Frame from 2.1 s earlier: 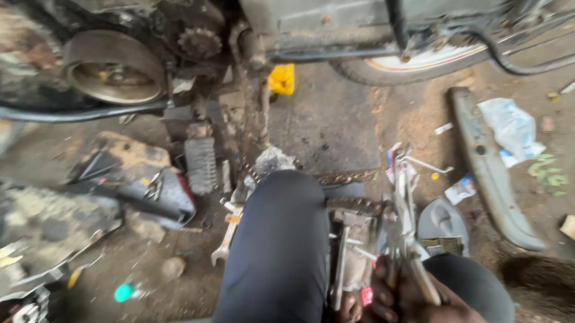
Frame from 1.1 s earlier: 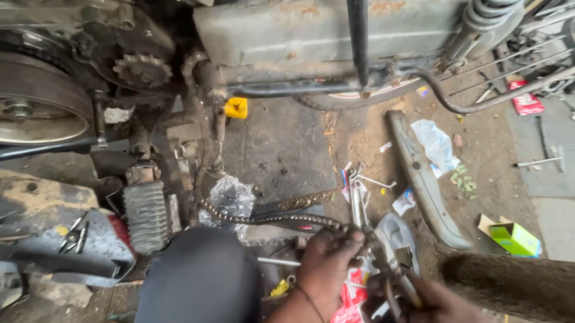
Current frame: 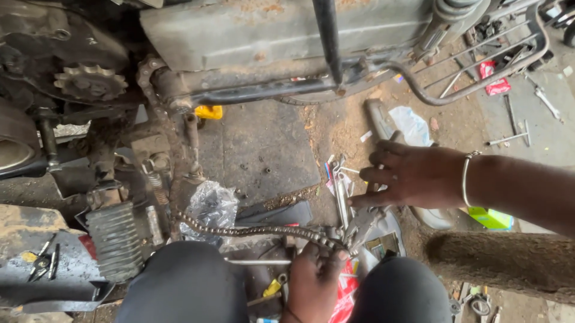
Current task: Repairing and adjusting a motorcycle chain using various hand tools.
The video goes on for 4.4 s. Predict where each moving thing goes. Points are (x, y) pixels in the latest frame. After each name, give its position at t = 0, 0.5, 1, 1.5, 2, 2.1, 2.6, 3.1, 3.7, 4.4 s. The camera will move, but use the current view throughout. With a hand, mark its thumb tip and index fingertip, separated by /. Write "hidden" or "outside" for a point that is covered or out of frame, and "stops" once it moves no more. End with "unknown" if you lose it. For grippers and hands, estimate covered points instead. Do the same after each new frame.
steel pliers with orange handles: (368, 215) (366, 229) (368, 241) (358, 235) (346, 232) (344, 232) (361, 241) (361, 258) (366, 241) (379, 276)
motorcycle drive chain: (202, 228) (229, 223) (221, 219) (241, 212) (238, 215) (243, 219) (233, 224) (217, 231) (216, 229) (205, 238)
left hand: (342, 254)/(341, 249) (347, 268)/(344, 262) (339, 278)/(332, 275) (339, 279)/(334, 281) (327, 278)/(321, 277) (329, 278)/(325, 277) (332, 279)/(326, 281) (332, 289)/(321, 284) (325, 275)/(317, 278) (315, 225)/(319, 226)
right hand: (405, 186)/(347, 201) (391, 203)/(344, 224) (399, 236)/(353, 223) (378, 224)/(359, 213) (358, 213)/(342, 207) (356, 214)/(336, 209) (363, 227)/(353, 219) (384, 253)/(357, 240) (388, 249)/(373, 232) (364, 300)/(368, 295)

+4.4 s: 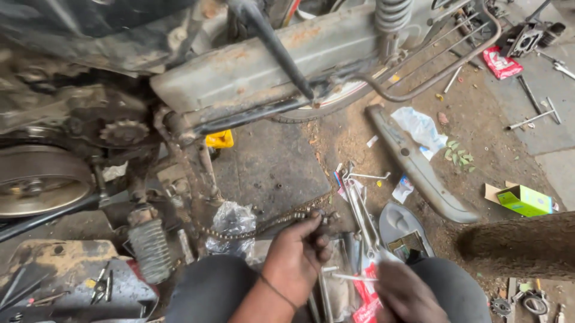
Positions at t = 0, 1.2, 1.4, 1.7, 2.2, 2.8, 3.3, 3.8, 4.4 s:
steel pliers with orange handles: (386, 265) (363, 219) (341, 223) (384, 238) (330, 197) (347, 218) (347, 218) (354, 215) (340, 210)
motorcycle drive chain: (211, 232) (217, 235) (210, 232) (208, 239) (210, 253) (218, 248) (219, 243) (220, 242) (226, 237)
left hand: (315, 222)/(318, 223) (286, 205)/(283, 222) (296, 207)/(295, 217) (294, 206)/(295, 211) (296, 222)/(293, 229) (325, 251)/(316, 258) (327, 252)/(319, 260) (326, 249)/(319, 252) (328, 246)/(321, 256)
right hand: (375, 289)/(379, 283) (343, 249)/(345, 235) (339, 263)/(338, 232) (406, 286)/(397, 255) (376, 194)/(320, 186) (370, 197)/(326, 216) (376, 193)/(335, 216) (361, 193)/(339, 188) (346, 179)/(317, 191)

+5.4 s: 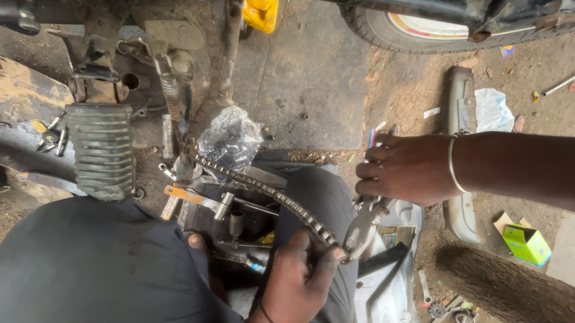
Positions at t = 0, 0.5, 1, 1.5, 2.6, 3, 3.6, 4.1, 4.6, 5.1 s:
steel pliers with orange handles: (368, 215) (370, 213) (368, 212) (364, 212) (358, 211) (376, 208) (368, 202) stops
motorcycle drive chain: (214, 167) (211, 165) (212, 164) (214, 156) (216, 148) (218, 148) (217, 149) (217, 151) (223, 152) (212, 150)
left hand: (336, 252)/(327, 249) (332, 246)/(326, 251) (336, 253)/(323, 251) (333, 248)/(326, 233) (313, 225)/(315, 246) (322, 231)/(322, 239) (326, 235)/(322, 227) (323, 234)/(325, 228) (321, 231)/(321, 232) (307, 225)/(312, 236)
right hand: (407, 192)/(362, 185) (409, 202)/(373, 176) (410, 202)/(371, 177) (400, 201)/(393, 181) (402, 197)/(376, 183) (415, 194)/(387, 191) (407, 185)/(366, 174) (405, 181)/(350, 171) (405, 190)/(373, 177) (395, 176)/(380, 168)

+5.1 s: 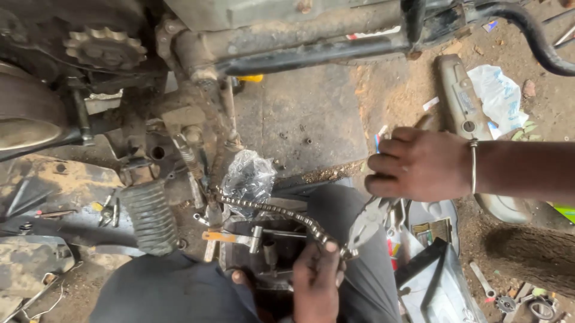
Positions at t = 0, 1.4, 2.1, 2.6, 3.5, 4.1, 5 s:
steel pliers with orange handles: (377, 208) (462, 255) (508, 283) (391, 224) (360, 233) (360, 243) (316, 246)
motorcycle drive chain: (229, 200) (248, 234) (206, 225) (190, 223) (211, 224) (202, 232) (183, 238)
left hand: (329, 243)/(337, 253) (409, 277)/(400, 234) (415, 190)/(395, 194) (394, 199)/(381, 202) (343, 260)/(334, 231) (314, 274)/(326, 239) (219, 256)/(266, 170)
right hand: (395, 175)/(378, 173) (423, 269)/(421, 251) (463, 298)/(460, 255) (345, 293)/(358, 244) (356, 291)/(352, 251) (346, 304)/(351, 257) (336, 299)/(318, 249)

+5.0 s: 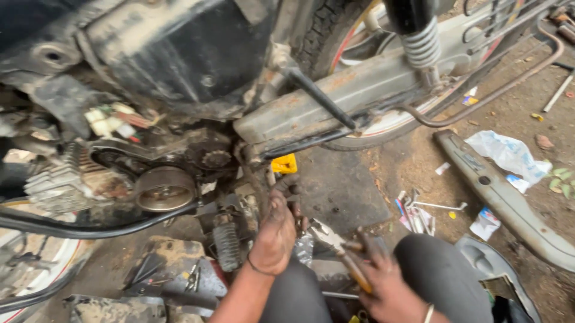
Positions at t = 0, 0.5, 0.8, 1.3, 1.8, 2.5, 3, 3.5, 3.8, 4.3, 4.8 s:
steel pliers with orange handles: (341, 249) (325, 241) (315, 243) (319, 250) (349, 248) (346, 252) (331, 248) (338, 234) (344, 234) (365, 243) (369, 245)
motorcycle drive chain: (262, 202) (250, 191) (249, 196) (259, 200) (264, 211) (260, 207) (261, 202) (264, 210) (266, 223) (269, 240) (267, 240)
left hand: (276, 198)/(294, 179) (279, 243)/(293, 207) (283, 271)/(293, 207) (268, 253)/(274, 220) (317, 240)/(311, 215) (314, 237)/(308, 218) (319, 237)/(313, 212) (308, 246)/(294, 219) (311, 252)/(295, 227) (368, 258)/(360, 241) (386, 243)/(381, 243)
right hand: (364, 292)/(342, 248) (363, 272)/(324, 237) (357, 268)/(312, 239) (359, 281)/(327, 257) (360, 288)/(347, 253) (347, 297)/(341, 252) (329, 298)/(327, 250) (360, 260)/(333, 230) (384, 247)/(353, 235) (405, 279)/(363, 230) (408, 297)/(391, 268)

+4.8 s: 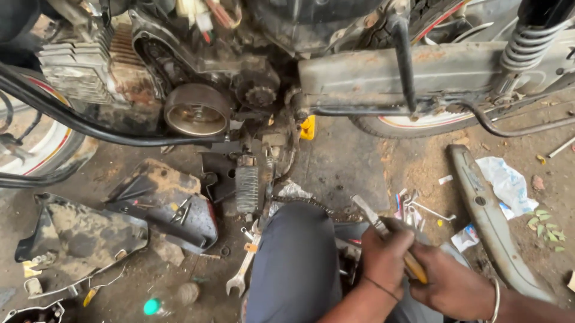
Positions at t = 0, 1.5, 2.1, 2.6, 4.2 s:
steel pliers with orange handles: (384, 232) (415, 236) (433, 250) (426, 256) hidden
motorcycle drive chain: (283, 198) (294, 183) (289, 185) (289, 185) (297, 176)
left hand: (410, 235)/(404, 233) (376, 215)/(363, 196) (404, 231)/(389, 232) (403, 241)/(394, 232) (363, 259)/(359, 210)
right hand: (411, 290)/(399, 260) (439, 296)/(405, 249) (457, 312)/(439, 250) (439, 299)/(425, 236) unknown

